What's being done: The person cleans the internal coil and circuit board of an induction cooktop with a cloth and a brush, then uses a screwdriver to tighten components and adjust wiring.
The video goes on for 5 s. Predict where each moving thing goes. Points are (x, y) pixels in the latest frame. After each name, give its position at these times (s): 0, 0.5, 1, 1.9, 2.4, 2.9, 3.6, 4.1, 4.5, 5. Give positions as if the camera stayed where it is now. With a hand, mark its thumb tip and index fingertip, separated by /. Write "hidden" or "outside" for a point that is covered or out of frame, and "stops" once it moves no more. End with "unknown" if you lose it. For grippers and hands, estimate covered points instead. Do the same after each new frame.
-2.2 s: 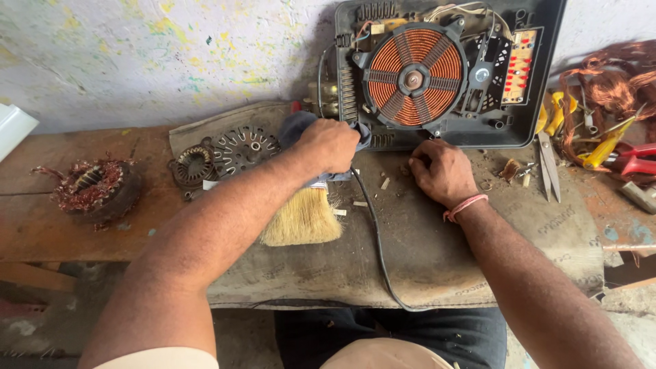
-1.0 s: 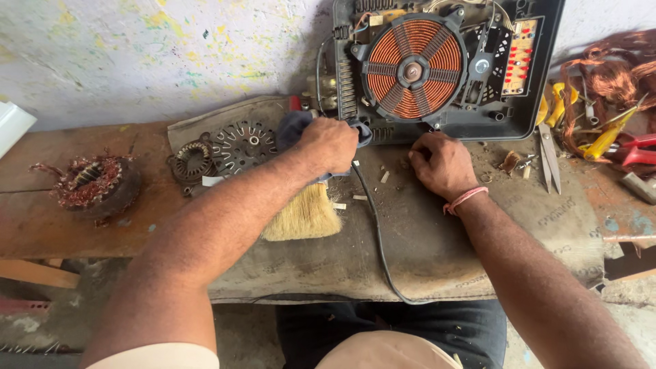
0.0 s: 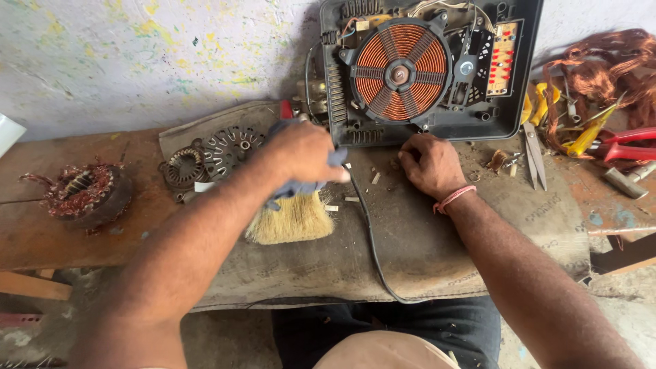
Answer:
blue-grey cloth: (297, 174) (292, 145) (285, 154) stops
yellow-handled screwdriver: (592, 131) (592, 131) (592, 131) (585, 143) (545, 160) (420, 212) (416, 227) (375, 74) (366, 56) (370, 54)
left hand: (348, 172)/(324, 158) (346, 181)/(337, 161) (334, 202)/(327, 196) (343, 208)/(337, 205) (350, 211)/(344, 210) (381, 205)/(389, 178) (324, 169)/(319, 176) (342, 126)/(325, 101) (332, 135)/(323, 119) (334, 139)/(324, 121)
right hand: (405, 155)/(407, 151) (593, 108)/(592, 112) (588, 143)/(561, 125) (610, 115)/(598, 111) (585, 130)/(571, 112) (451, 201)/(468, 176) (435, 211)/(431, 203) (373, 71)/(380, 63) (362, 63)/(367, 56) (360, 59)/(368, 55)

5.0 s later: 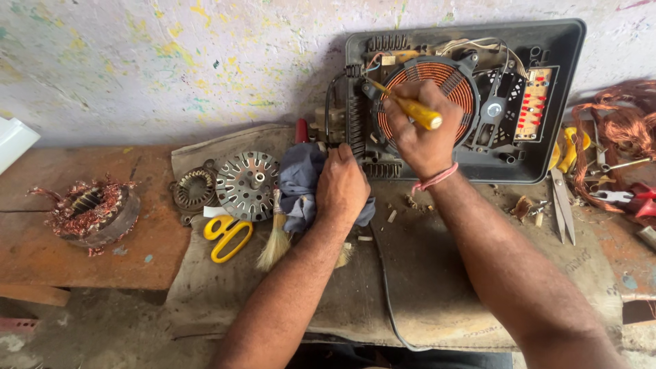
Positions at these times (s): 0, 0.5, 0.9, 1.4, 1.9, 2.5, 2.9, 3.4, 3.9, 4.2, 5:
yellow-handled screwdriver: (410, 106) (390, 99) (395, 99) (392, 99) (400, 101) (403, 109) (399, 113) (396, 88) (401, 81) (398, 86) (395, 110)
right hand: (389, 96)/(399, 92) (377, 91)/(384, 91) (380, 95)/(385, 90) (381, 89)/(386, 87) (381, 92)/(389, 89) (384, 102)/(387, 97) (383, 105)/(390, 102) (379, 82)/(389, 80) (381, 71)/(387, 72) (379, 79)/(388, 78) (379, 98)/(388, 98)

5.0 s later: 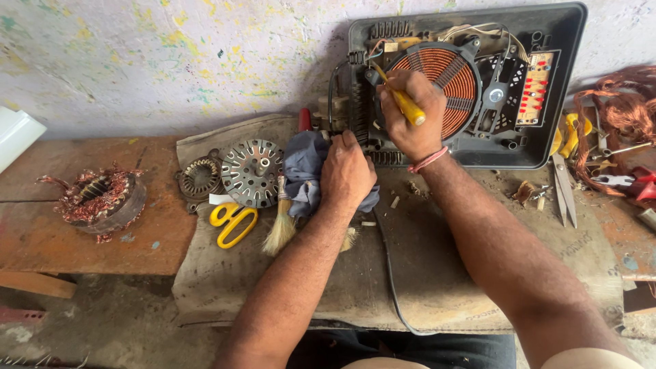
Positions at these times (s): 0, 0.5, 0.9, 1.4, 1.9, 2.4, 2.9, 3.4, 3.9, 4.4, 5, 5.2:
yellow-handled screwdriver: (402, 99) (410, 93) (420, 94) (415, 91) (409, 104) (409, 101) (418, 91) (411, 98) (411, 103) (415, 98) (413, 98) (422, 93)
right hand: (387, 88)/(396, 88) (397, 84)/(406, 83) (401, 86)/(407, 82) (402, 87)/(404, 84) (401, 96)/(392, 93) (400, 95)/(392, 94) (406, 90)/(398, 87) (402, 91)/(396, 87) (401, 98)/(394, 93) (406, 90)/(400, 89) stops

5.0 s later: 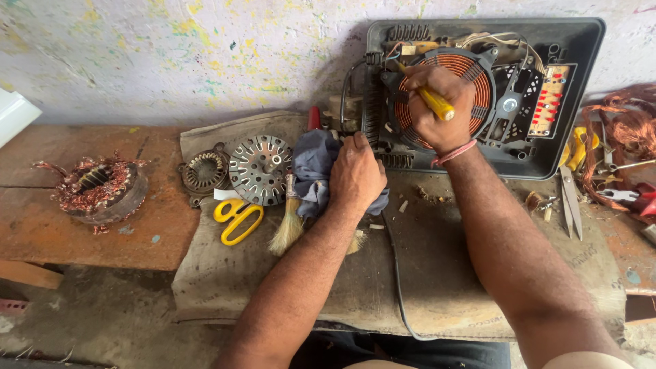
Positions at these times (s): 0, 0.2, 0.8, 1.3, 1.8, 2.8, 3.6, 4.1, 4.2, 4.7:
yellow-handled screwdriver: (430, 96) (440, 91) (443, 93) (448, 89) (437, 88) (415, 92) (385, 164) (345, 94) (351, 82) (370, 95)
left hand: (377, 162)/(357, 133) (377, 163)/(356, 134) (377, 163)/(356, 135) (376, 162)/(356, 135) (377, 161)/(358, 134) (374, 161)/(358, 134) (388, 153)/(373, 122) (374, 86)/(373, 78) (374, 79)/(371, 63) (386, 81)/(381, 76)
right hand: (423, 90)/(416, 88) (425, 86)/(420, 85) (429, 90)/(425, 83) (431, 85)/(428, 81) (419, 83)/(416, 83) (406, 85)/(404, 75) (369, 155)/(375, 139) (484, 68)/(487, 55) (476, 71)/(481, 56) (471, 66)/(476, 56)

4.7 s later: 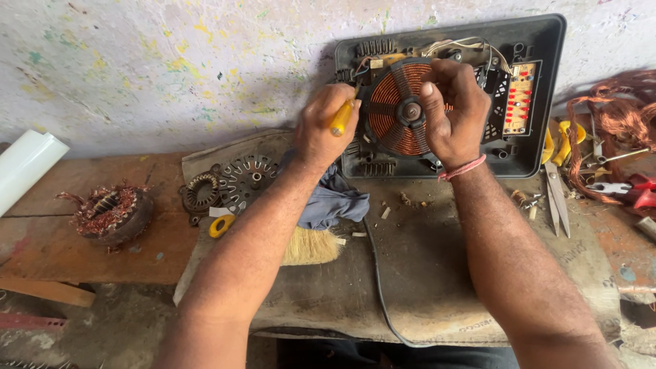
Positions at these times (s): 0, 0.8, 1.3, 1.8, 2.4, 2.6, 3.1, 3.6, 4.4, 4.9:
yellow-handled screwdriver: (343, 115) (353, 119) (347, 110) (348, 114) (343, 102) (354, 109) (350, 114) (351, 114) (345, 90) (347, 104)
left hand: (357, 100)/(351, 97) (362, 99)/(356, 100) (362, 94)/(354, 98) (364, 96)/(355, 99) (360, 89)/(356, 92) (364, 90)/(361, 93) (365, 93)/(359, 93) (366, 96)/(359, 97) (362, 82)/(356, 89) (364, 89)/(359, 92)
right hand: (425, 82)/(433, 72) (418, 86)/(425, 75) (414, 89)/(423, 76) (412, 89)/(422, 76) (411, 92)/(421, 77) (408, 92)/(419, 77) stops

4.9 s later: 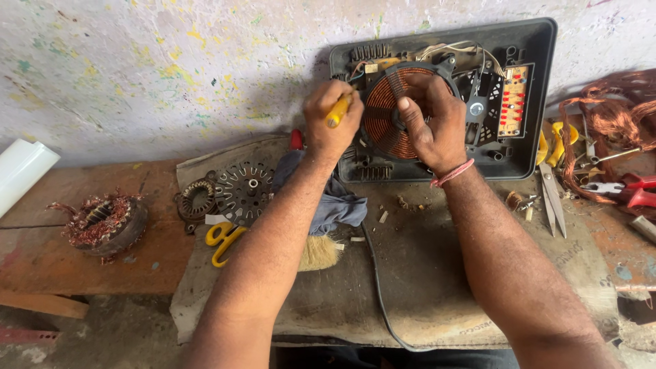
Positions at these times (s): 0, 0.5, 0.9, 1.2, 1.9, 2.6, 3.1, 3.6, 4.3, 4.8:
yellow-handled screwdriver: (340, 108) (346, 119) (339, 112) (341, 117) (354, 104) (331, 95) (336, 110) (335, 103) (332, 93) (342, 115)

